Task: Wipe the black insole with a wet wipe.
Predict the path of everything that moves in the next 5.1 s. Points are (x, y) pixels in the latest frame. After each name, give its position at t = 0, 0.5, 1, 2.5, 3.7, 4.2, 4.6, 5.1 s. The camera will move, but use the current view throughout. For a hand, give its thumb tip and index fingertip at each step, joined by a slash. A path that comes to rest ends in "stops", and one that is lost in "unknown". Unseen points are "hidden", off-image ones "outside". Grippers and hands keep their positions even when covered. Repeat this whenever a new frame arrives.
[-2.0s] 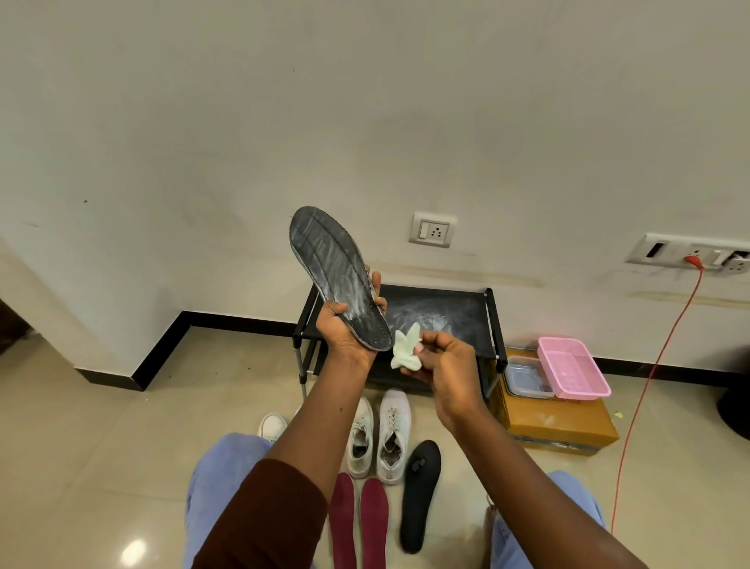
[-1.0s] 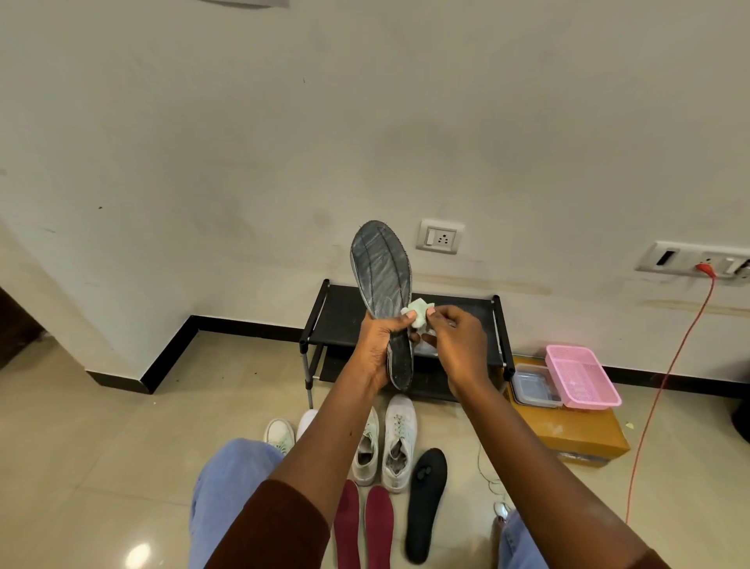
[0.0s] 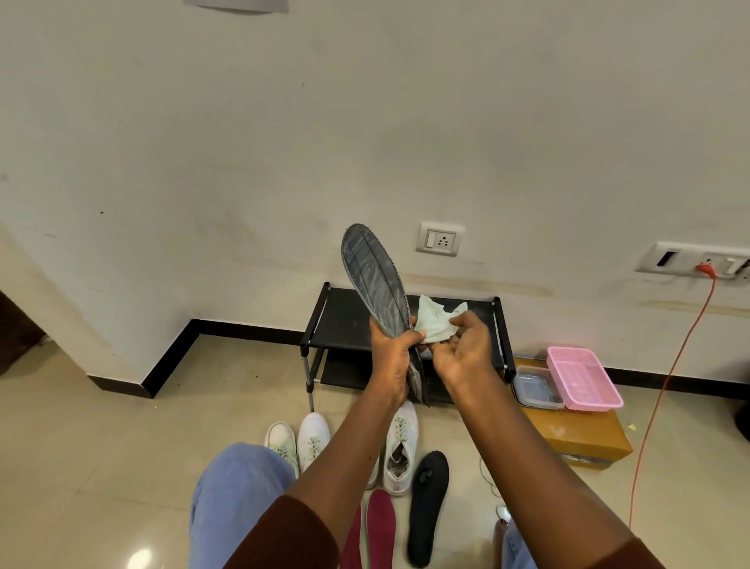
black insole: (387, 305) (390, 318) (378, 303) (365, 287) (381, 293) (399, 297) (390, 306) (410, 301)
pale green wet wipe: (436, 319) (448, 312) (375, 345) (395, 321) (387, 336) (376, 325) (370, 336) (376, 320)
left hand: (424, 337)/(397, 305) (384, 306)/(420, 308) (358, 297)/(398, 294) (366, 286)/(400, 283) (358, 295)/(404, 305) (376, 316)/(404, 316) (369, 322)/(392, 337) (381, 326)/(406, 319)
right hand: (438, 324)/(435, 311) (452, 297)/(456, 295) (384, 364)/(364, 351) (383, 345)/(372, 316) (401, 350)/(395, 340) (388, 329)/(388, 312) (385, 355)/(376, 340) (388, 324)/(390, 309)

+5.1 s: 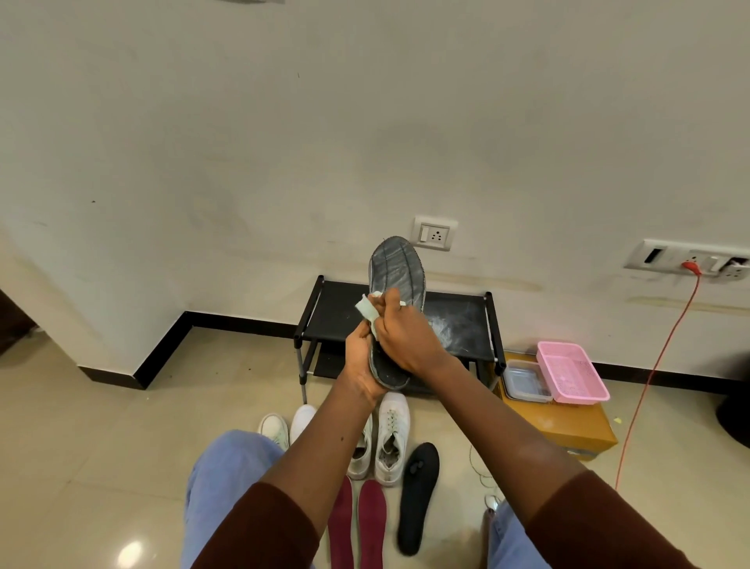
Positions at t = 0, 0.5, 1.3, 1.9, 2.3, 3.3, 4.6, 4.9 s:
black insole: (402, 291) (377, 306) (366, 303) (371, 303) (369, 303) (354, 285) hidden (371, 359)
pale green wet wipe: (368, 310) (365, 351) (355, 360) (352, 348) (362, 346) (407, 321) (359, 350) (351, 328)
left hand: (372, 316)/(398, 309) (353, 311)/(403, 313) (360, 287)/(391, 298) (349, 311)/(352, 308) (359, 295)/(398, 305) (363, 308)/(385, 284) unknown
right hand: (379, 313)/(382, 299) (381, 358)/(376, 348) (362, 367)/(346, 345) (363, 354)/(354, 333) (373, 363)/(361, 345) (414, 326)/(413, 304) (362, 376)/(355, 351) (377, 325)/(361, 323)

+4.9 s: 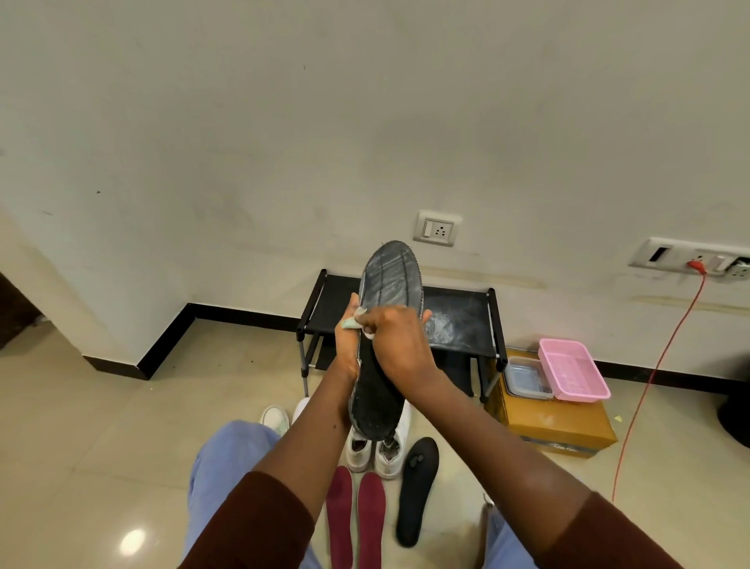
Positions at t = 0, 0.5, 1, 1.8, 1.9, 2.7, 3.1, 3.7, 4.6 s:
black insole: (374, 352) (382, 348) (379, 350) (375, 350) (375, 349) (363, 315) (362, 316) (373, 317) (360, 310)
pale green wet wipe: (355, 320) (357, 342) (362, 301) (363, 327) (367, 311) (364, 330) (362, 336) (385, 305) (380, 310)
left hand: (369, 300)/(401, 302) (366, 303)/(397, 309) (390, 312)/(398, 318) (354, 295)/(393, 316) (352, 293)/(394, 307) (347, 284)/(384, 284) (356, 292)/(381, 280) (365, 296)/(396, 290) (351, 291)/(380, 269)
right hand: (381, 318)/(365, 316) (370, 337)/(361, 326) (376, 301)/(371, 290) (373, 322)/(369, 315) (376, 310)/(372, 304) (374, 339)/(365, 331) (373, 343)/(363, 336) (396, 308)/(391, 303) (390, 308)/(386, 303)

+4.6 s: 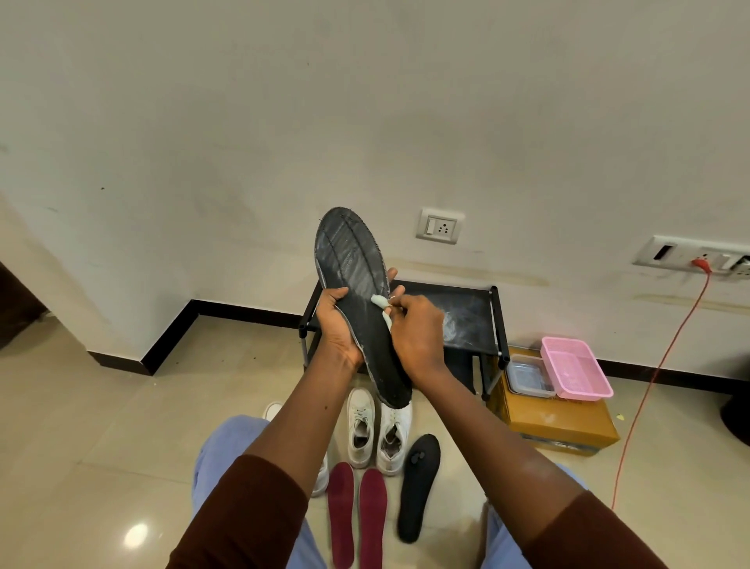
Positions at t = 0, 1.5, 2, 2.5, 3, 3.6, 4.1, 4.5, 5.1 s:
black insole: (362, 306) (379, 315) (370, 321) (389, 336) (384, 346) (393, 344) (396, 341) (393, 351) (403, 355)
pale green wet wipe: (382, 306) (389, 298) (368, 333) (396, 299) (383, 338) (400, 322) (400, 304) (384, 329) (406, 301)
left hand: (354, 287)/(382, 266) (370, 309)/(394, 300) (366, 298)/(394, 301) (372, 297)/(405, 302) (375, 304)/(411, 316) (369, 293)/(413, 304) (368, 291)/(415, 301) (369, 299)/(410, 311) (373, 307)/(414, 314)
right hand: (393, 304)/(389, 300) (400, 293)/(397, 291) (386, 339)/(370, 327) (409, 300)/(404, 294) (394, 335)/(392, 325) (410, 323)/(408, 313) (408, 302)/(407, 293) (394, 323)/(388, 316) (419, 298)/(418, 292)

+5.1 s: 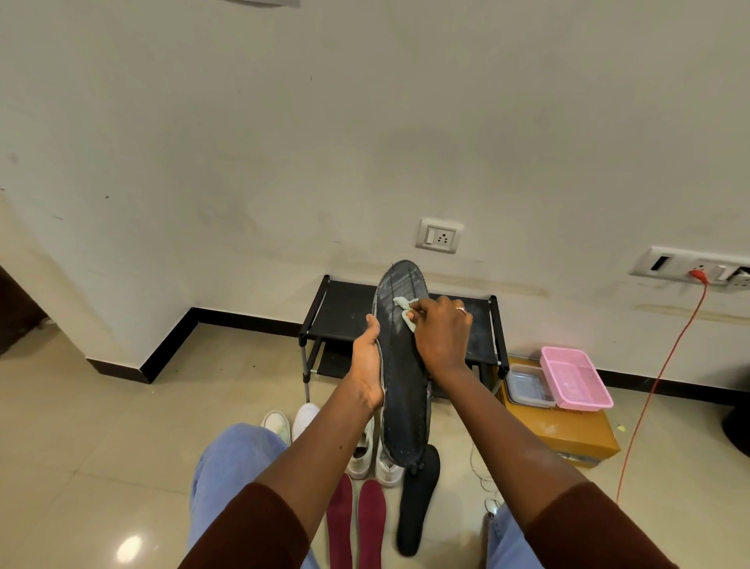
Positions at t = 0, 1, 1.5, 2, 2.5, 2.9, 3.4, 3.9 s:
black insole: (403, 364) (408, 377) (399, 391) (390, 393) (395, 392) (400, 393) (404, 391) (389, 403)
pale green wet wipe: (405, 310) (397, 309) (388, 352) (379, 318) (385, 339) (381, 331) (372, 309) (399, 320)
left hand: (373, 315)/(414, 323) (378, 320)/(424, 329) (372, 320)/(416, 332) (359, 320)/(404, 331) (368, 319)/(411, 333) (357, 314)/(411, 327) (380, 317)/(417, 329) (371, 311)/(407, 322)
right hand: (419, 307)/(417, 301) (413, 309)/(408, 310) (397, 346)/(390, 349) (393, 316)/(387, 316) (393, 333)/(389, 330) (389, 323)/(377, 317) (378, 309)/(377, 304) (406, 318)/(404, 311)

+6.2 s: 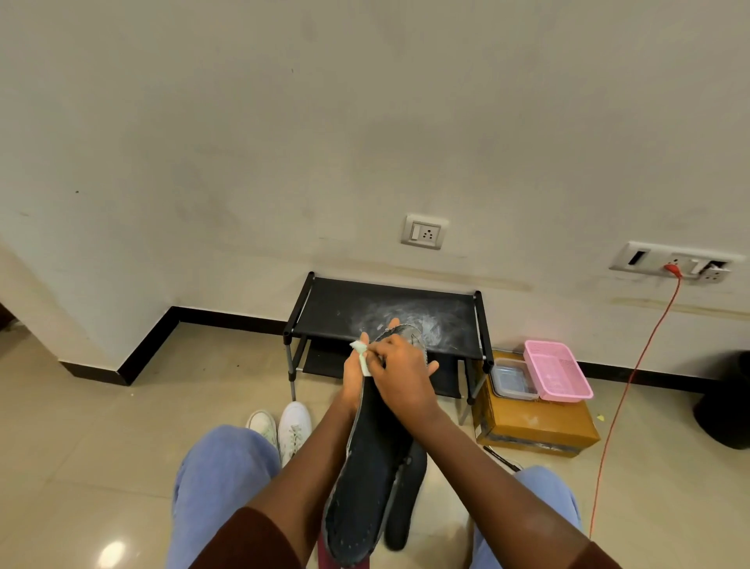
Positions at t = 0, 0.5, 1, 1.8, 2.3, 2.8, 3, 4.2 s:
black insole: (374, 440) (373, 437) (378, 436) (373, 430) (379, 425) (390, 418) (385, 420) (364, 391)
pale green wet wipe: (362, 354) (398, 327) (388, 335) (373, 362) (389, 334) (392, 356) (395, 333) (411, 343)
left hand: (375, 335)/(413, 333) (379, 347)/(398, 351) (376, 355)/(390, 365) (364, 354)/(377, 356) (362, 353)/(364, 352) (368, 350)/(389, 349) (361, 354)/(370, 353) (341, 334)/(360, 323)
right hand: (374, 345)/(369, 344) (407, 327)/(405, 328) (395, 344)/(393, 348) (378, 356)/(377, 355) (397, 333)/(396, 333) (402, 347)/(402, 353) (402, 325)/(400, 329) (413, 369)/(406, 325)

